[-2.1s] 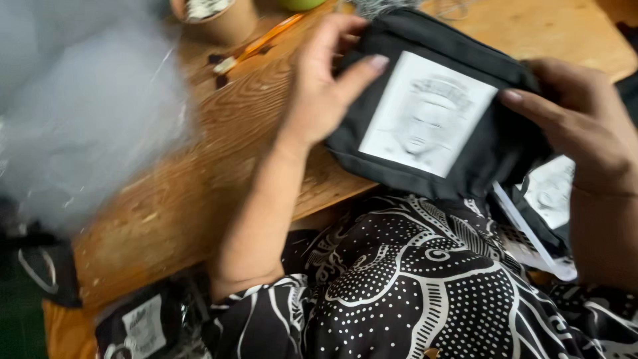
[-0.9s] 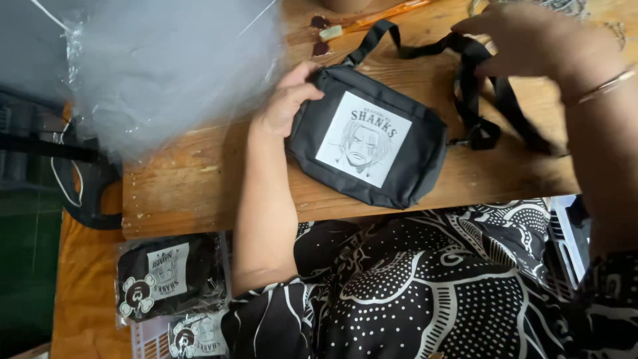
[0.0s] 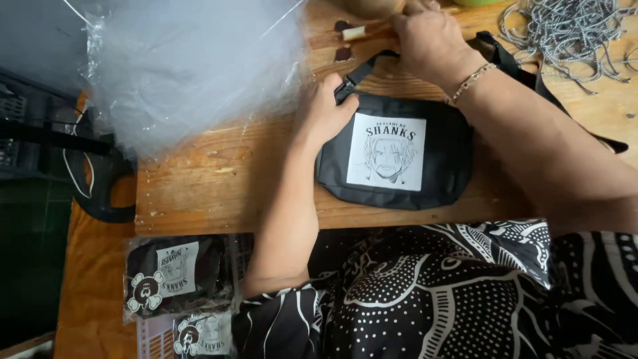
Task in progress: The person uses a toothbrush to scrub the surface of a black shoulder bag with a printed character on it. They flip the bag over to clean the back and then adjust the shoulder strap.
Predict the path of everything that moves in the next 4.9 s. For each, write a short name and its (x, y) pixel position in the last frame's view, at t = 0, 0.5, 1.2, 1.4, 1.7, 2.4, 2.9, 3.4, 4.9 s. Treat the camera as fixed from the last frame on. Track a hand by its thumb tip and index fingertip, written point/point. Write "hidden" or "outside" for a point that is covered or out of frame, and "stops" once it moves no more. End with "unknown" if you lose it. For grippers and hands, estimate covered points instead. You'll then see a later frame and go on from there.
black shoulder bag with Shanks print: (394, 151) (408, 132) (402, 134) (403, 132) (406, 128) (409, 132) (406, 135) (404, 129) (407, 125)
orange toothbrush: (391, 25) (391, 12) (446, 85) (441, 88) (415, 90) hidden hidden (446, 139) (472, 65)
left hand: (351, 97)/(342, 100) (343, 78)/(334, 83) (338, 96)/(328, 86) (339, 102)/(325, 82) (342, 103)/(332, 84) (347, 89)/(338, 94) (347, 95)/(337, 99) (345, 90)/(334, 88) (349, 88)/(334, 77)
right hand: (386, 59)/(397, 31) (407, 21)/(401, 14) (485, 82)/(472, 76) (469, 87)/(468, 82) (440, 95)/(437, 89) (463, 69)/(460, 65) (470, 100)/(468, 94) (455, 137)/(466, 139) (467, 74)/(479, 68)

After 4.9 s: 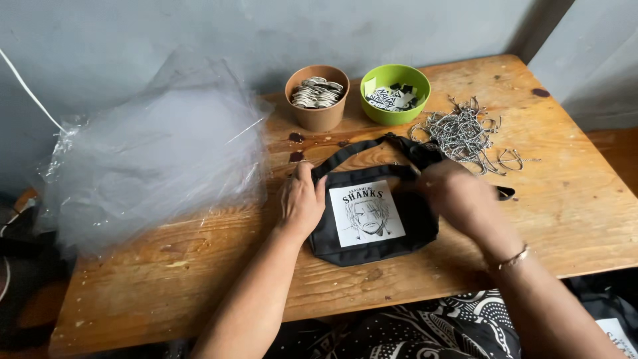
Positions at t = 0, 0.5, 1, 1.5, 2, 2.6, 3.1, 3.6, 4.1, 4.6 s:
black shoulder bag with Shanks print: (372, 214) (368, 211) (379, 197) (378, 201) (377, 203) (376, 199) (378, 200) (377, 203) (374, 203) (371, 205)
orange toothbrush: (420, 176) (434, 173) (420, 174) (379, 161) (425, 162) (369, 209) (387, 158) (424, 218) (428, 230) (437, 164)
left hand: (325, 179)/(313, 168) (322, 178)/(304, 153) (275, 161)/(266, 147) (372, 206)/(326, 163) (367, 218)/(328, 165) (356, 204)/(326, 164) (358, 208)/(338, 171) (352, 203)/(350, 174) (347, 203)/(344, 175) (357, 220)/(347, 184)
right hand: (417, 182)/(425, 178) (449, 180)/(454, 177) (425, 189)/(441, 164) (377, 170)/(370, 172) (442, 168)/(433, 161) (378, 200)/(366, 204) (399, 162)/(395, 161) (447, 210)/(431, 216) (447, 222)/(439, 225) (459, 168)/(452, 159)

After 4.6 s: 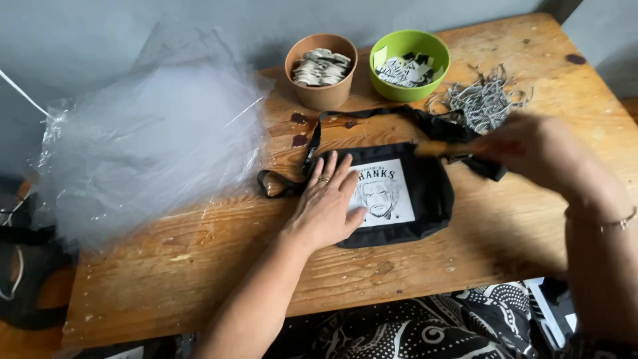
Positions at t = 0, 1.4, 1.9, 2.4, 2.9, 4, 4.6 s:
black shoulder bag with Shanks print: (383, 193) (383, 200) (374, 207) (377, 207) (376, 207) (379, 210) (382, 219)
orange toothbrush: (458, 149) (447, 152) (447, 139) (361, 130) (372, 130) (401, 118) (387, 131)
left hand: (368, 209)/(357, 170) (383, 219)/(387, 195) (380, 202)/(366, 208) (343, 181)/(334, 158) (338, 177)/(335, 157) (343, 172)/(339, 169) (341, 165)/(332, 136)
right hand: (482, 153)/(475, 143) (476, 146)/(466, 150) (469, 143)/(462, 140) (374, 139)/(375, 132) (388, 142)/(389, 132) (411, 134)/(420, 130) (398, 137)/(391, 129)

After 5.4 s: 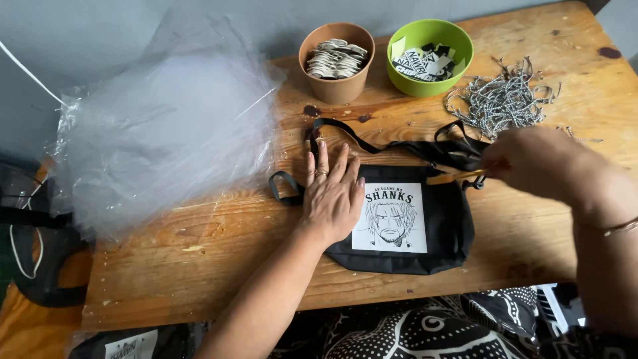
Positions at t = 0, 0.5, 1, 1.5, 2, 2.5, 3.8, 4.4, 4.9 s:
black shoulder bag with Shanks print: (398, 217) (397, 209) (396, 208) (394, 203) (395, 206) (388, 203) (382, 209) (389, 201) (389, 146)
orange toothbrush: (467, 175) (443, 173) (448, 170) (375, 241) (437, 167) (471, 152) (415, 195) (395, 148) (427, 181)
left hand: (364, 180)/(356, 159) (374, 182)/(353, 153) (353, 170)/(355, 153) (347, 165)/(348, 148) (374, 191)/(362, 151) (365, 191)/(375, 168) (358, 186)/(360, 159) (355, 181)/(340, 143) (333, 183)/(341, 187)
right hand: (487, 174)/(486, 170) (477, 174)/(460, 180) (468, 173)/(456, 167) (393, 238)/(379, 245) (469, 167)/(450, 169) (491, 156)/(488, 155) (429, 192)/(427, 194) (411, 166)/(418, 148) (452, 180)/(449, 177)

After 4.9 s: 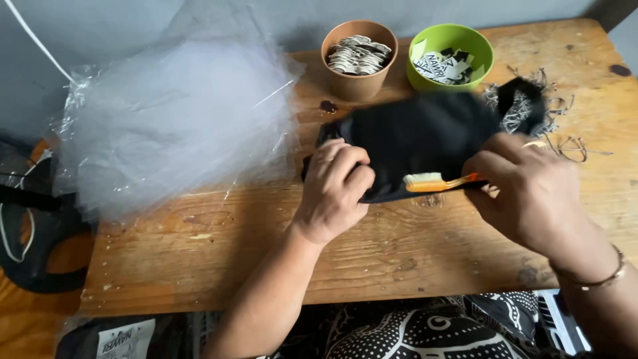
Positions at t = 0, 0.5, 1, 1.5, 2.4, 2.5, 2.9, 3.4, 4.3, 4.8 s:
black shoulder bag with Shanks print: (414, 145) (414, 169) (411, 176) (411, 183) (404, 182) (408, 177) stops
orange toothbrush: (447, 182) (465, 154) (490, 148) (461, 150) (397, 155) (385, 180) (488, 187) (520, 128) (430, 195) (442, 124)
left hand: (355, 177)/(364, 181) (397, 186)/(375, 141) (391, 207)/(364, 159) (388, 216)/(360, 173) (396, 221)/(352, 138) (398, 221)/(352, 136) (399, 222)/(378, 154) (397, 224)/(377, 155) (398, 228)/(371, 153) (398, 232)/(358, 139)
right hand: (472, 182)/(469, 179) (489, 161)/(472, 149) (514, 148)/(507, 144) (484, 150)/(470, 149) (408, 163)/(401, 160) (400, 186)/(392, 180) (514, 184)/(508, 189) (533, 127)/(521, 121) (438, 191)/(433, 188) (458, 135)/(453, 126)

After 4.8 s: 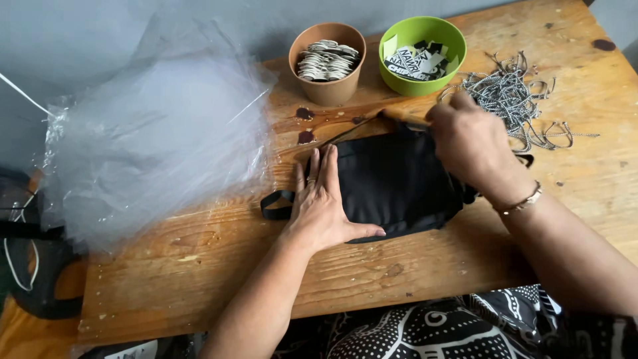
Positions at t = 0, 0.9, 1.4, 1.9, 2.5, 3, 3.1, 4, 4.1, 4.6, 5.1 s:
black shoulder bag with Shanks print: (390, 184) (393, 187) (392, 186) (389, 182) (390, 177) (393, 175) (394, 173) (386, 194) (388, 201) (395, 201) (376, 224)
orange toothbrush: (419, 123) (398, 160) (429, 207) (445, 151) (411, 136) (397, 123) (400, 120) (423, 95) (438, 84) (465, 85) (447, 137)
left hand: (381, 239)/(333, 148) (378, 210)/(334, 148) (373, 208)/(353, 159) (385, 235)/(360, 177) (378, 237)/(367, 194) (374, 221)/(372, 209) (375, 220)/(377, 207) (361, 218)/(383, 201) (371, 209)/(382, 196) (369, 162)/(383, 156) (353, 157)/(359, 167)
right hand: (435, 132)/(431, 123) (415, 162)/(406, 154) (447, 199)/(448, 205) (469, 146)/(457, 147) (422, 150)/(420, 124) (402, 130)/(403, 126) (407, 128)/(410, 124) (427, 110)/(428, 96) (435, 102)/(449, 88) (448, 111)/(453, 90) (460, 189)/(440, 168)

